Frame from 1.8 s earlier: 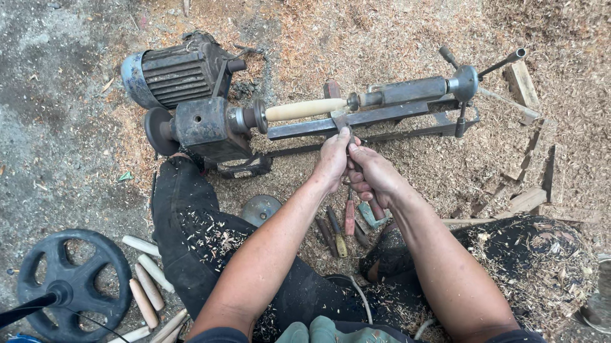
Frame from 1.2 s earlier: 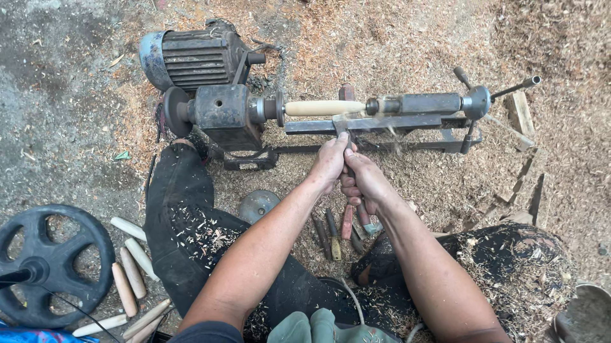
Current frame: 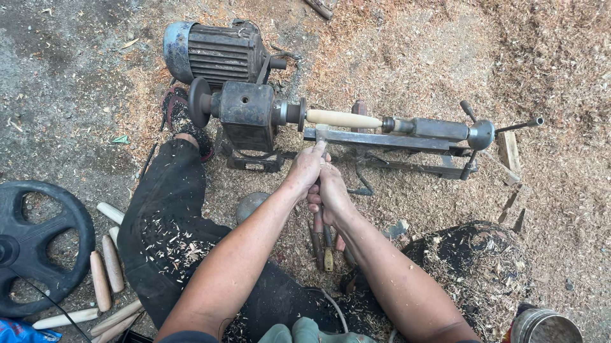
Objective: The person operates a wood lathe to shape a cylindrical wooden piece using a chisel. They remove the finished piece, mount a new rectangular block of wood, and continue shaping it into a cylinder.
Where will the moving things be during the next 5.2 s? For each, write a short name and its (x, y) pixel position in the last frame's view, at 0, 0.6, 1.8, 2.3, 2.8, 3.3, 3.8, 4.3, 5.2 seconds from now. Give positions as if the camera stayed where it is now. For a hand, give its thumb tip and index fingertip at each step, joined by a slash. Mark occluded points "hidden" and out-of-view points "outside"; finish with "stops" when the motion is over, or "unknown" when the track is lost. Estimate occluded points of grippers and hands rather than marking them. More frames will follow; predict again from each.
flat chisel with reddish handle: (320, 178) (299, 178) (342, 173) (368, 184) (393, 186) (405, 215) (410, 220) stops
metal tool rest bar: (376, 140) (376, 140) (376, 140) (376, 140) (376, 140) (376, 140) (384, 145) (391, 184) (408, 179)
bent metal locking lever: (365, 185) (365, 185) (365, 185) (365, 185) (365, 185) (365, 185) (375, 190) (407, 212) (408, 211)
green folded sandpaper: (373, 229) (373, 229) (373, 229) (373, 229) (373, 229) (373, 229) (373, 229) (373, 229) (385, 161)
left hand: (320, 141)/(327, 159) (303, 139)/(310, 157) (324, 138)/(331, 155) (340, 140)/(347, 157) (368, 144)/(374, 163) (376, 159)/(354, 178) (377, 164)/(360, 179) (384, 170)/(366, 181) (374, 139)/(380, 149)
right hand: (320, 161)/(313, 173) (302, 156)/(294, 165) (330, 156)/(321, 167) (347, 157)/(338, 168) (373, 163)/(368, 180) (401, 221)/(404, 216) (371, 170)/(374, 167) (409, 233)/(425, 224) (389, 159)/(395, 152)

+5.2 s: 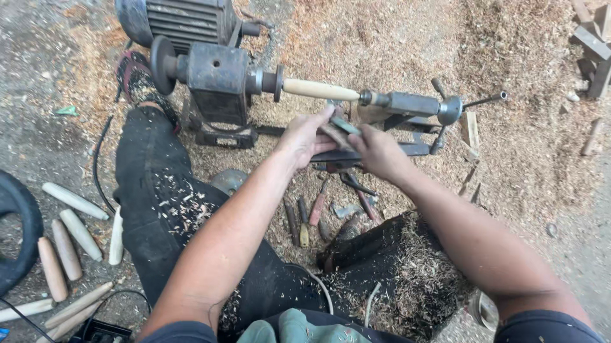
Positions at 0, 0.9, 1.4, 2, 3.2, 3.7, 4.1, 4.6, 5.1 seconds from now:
green folded sandpaper: (342, 130) (323, 103) (340, 101) (317, 98) (339, 95) (346, 97) (304, 92) (309, 92) (334, 94)
left hand: (330, 108)/(336, 120) (290, 104)/(321, 88) (309, 95)/(341, 84) (280, 102)/(311, 82) (299, 99)/(334, 81) (305, 101)/(340, 85) (270, 111)/(295, 87) (273, 97)/(305, 74) (293, 104)/(329, 81)
right hand: (345, 128)/(351, 122) (328, 116)/(327, 112) (346, 112)/(345, 109) (321, 107)/(321, 101) (341, 106)/(340, 103) (350, 109)/(347, 102) (302, 93)/(306, 93) (304, 96)/(308, 96) (326, 101)/(330, 103)

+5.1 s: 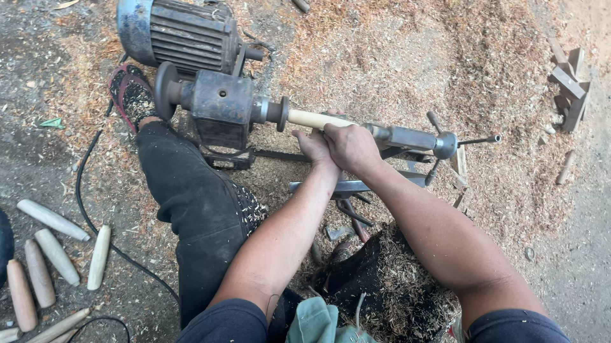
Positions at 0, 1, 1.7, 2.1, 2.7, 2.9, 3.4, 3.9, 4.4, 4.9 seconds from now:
turned wooden handle: (324, 121) (324, 121) (324, 121) (321, 117) (327, 107) (333, 109) (331, 104) (323, 100) (324, 107) (324, 101)
green folded sandpaper: (334, 127) (300, 123) (330, 133) (314, 234) (291, 229) stops
spoked tailstock handwheel: (446, 145) (446, 145) (446, 145) (446, 145) (427, 133) (427, 142) (440, 133) (436, 126) (427, 138) (436, 129)
left hand: (293, 133)/(330, 113) (274, 121)/(307, 105) (301, 133)/(320, 120) (289, 102)/(294, 100) (289, 95)/(294, 97) (290, 97)/(296, 101) (287, 99)/(289, 101) (278, 98)/(283, 100) (282, 96)/(287, 101) (286, 95)/(289, 100)
right hand: (327, 136)/(331, 137) (311, 135)/(311, 134) (356, 143)/(359, 140) (414, 154)/(413, 157) (406, 166)/(405, 176) (413, 131)/(406, 133) (432, 150)/(423, 154) (439, 139)/(428, 139) (418, 155)/(406, 161) (425, 132)/(414, 136)

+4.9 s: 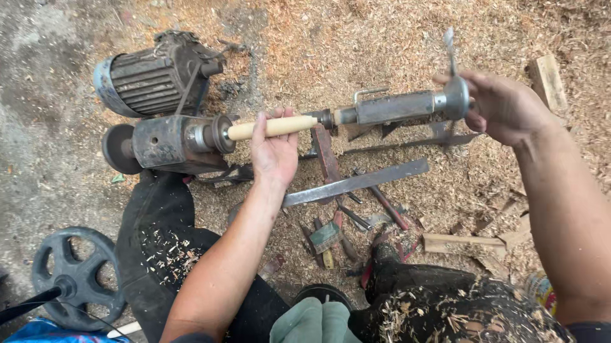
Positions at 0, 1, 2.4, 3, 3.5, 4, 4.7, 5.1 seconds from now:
turned wooden handle: (272, 127) (270, 132) (107, 312) (155, 325) stops
rectangular wood block: hidden hidden (424, 146) (292, 159) (292, 132) (292, 117) (298, 117) (292, 118)
spoked tailstock handwheel: (456, 98) (457, 105) (367, 200) (367, 200) (448, 113) (437, 127) (419, 144) (422, 141)
left hand: (260, 118)/(268, 119) (259, 117)/(268, 119) (115, 293)/(104, 298) (283, 149)/(296, 131) (267, 127)/(284, 112) (269, 122)/(273, 108) (283, 117)/(289, 107) (277, 120)/(286, 114)
right hand: (473, 86)/(454, 99) (462, 144)/(446, 159) (441, 202)/(468, 144) (410, 133)/(419, 131) (454, 99)/(438, 102) (487, 119)/(479, 124) (507, 57)/(485, 48) (538, 42)/(520, 60)

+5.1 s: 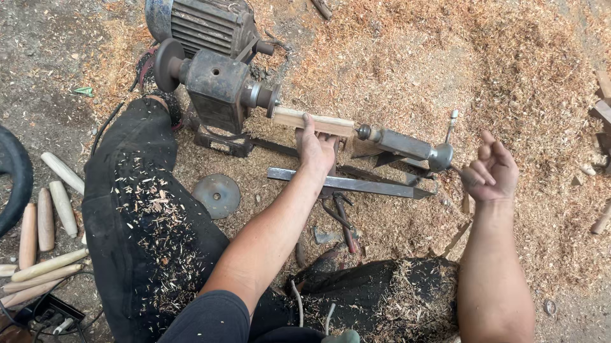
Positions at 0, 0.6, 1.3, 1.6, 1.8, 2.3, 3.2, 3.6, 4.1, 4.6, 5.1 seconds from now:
rectangular wood block: (313, 122) (314, 121) (313, 126) (312, 125) (311, 126) (308, 124) (317, 119) (318, 118) (329, 117) stops
spoked tailstock handwheel: (441, 157) (439, 156) (434, 156) (432, 161) (431, 163) (432, 161) (443, 155) (446, 153) (463, 154) (470, 155) (464, 154)
left hand: (305, 117)/(306, 118) (315, 115)/(307, 112) (329, 122)/(314, 116) (322, 121)/(299, 117) (320, 120)/(300, 118) (320, 118)/(303, 115) (310, 118)/(299, 115) (308, 115)/(294, 113) (307, 113)/(296, 111) stops
right hand: (483, 143)/(475, 147) (457, 150)/(447, 145) (447, 170)/(440, 170) (440, 177)/(431, 179) (441, 178)/(430, 180) (443, 179)/(434, 181) (459, 163)/(449, 158) (462, 157)/(453, 147) (456, 157)/(438, 154) (475, 141)/(451, 140) (468, 140)/(447, 141)

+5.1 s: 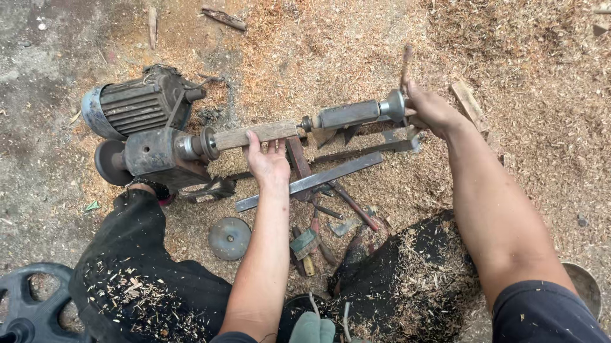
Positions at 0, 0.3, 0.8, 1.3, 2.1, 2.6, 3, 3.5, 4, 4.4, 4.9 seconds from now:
metal tool rest bar: (309, 181) (309, 181) (309, 181) (309, 181) (309, 181) (321, 178) (323, 185) (323, 184) stops
spoked tailstock handwheel: (395, 105) (396, 108) (395, 110) (396, 113) (404, 104) (406, 99) (415, 110) (415, 108) (414, 107) (417, 108) (418, 104)
left hand: (248, 133)/(247, 131) (248, 134)/(247, 133) (246, 132)/(243, 131) (247, 134)/(244, 131) (255, 139)/(272, 136) (334, 161)/(327, 154) (336, 167)/(329, 161) (338, 167)/(329, 161) (339, 167)/(330, 159) stops
right hand: (421, 73)/(407, 82) (423, 72)/(406, 84) (429, 72)/(414, 86) (445, 58)/(415, 73) (402, 60)/(384, 64) (432, 83)/(434, 77) (389, 108)/(386, 102) (425, 45)/(435, 70) (406, 136)/(402, 147) (423, 32)/(426, 45) (424, 117)/(411, 139)

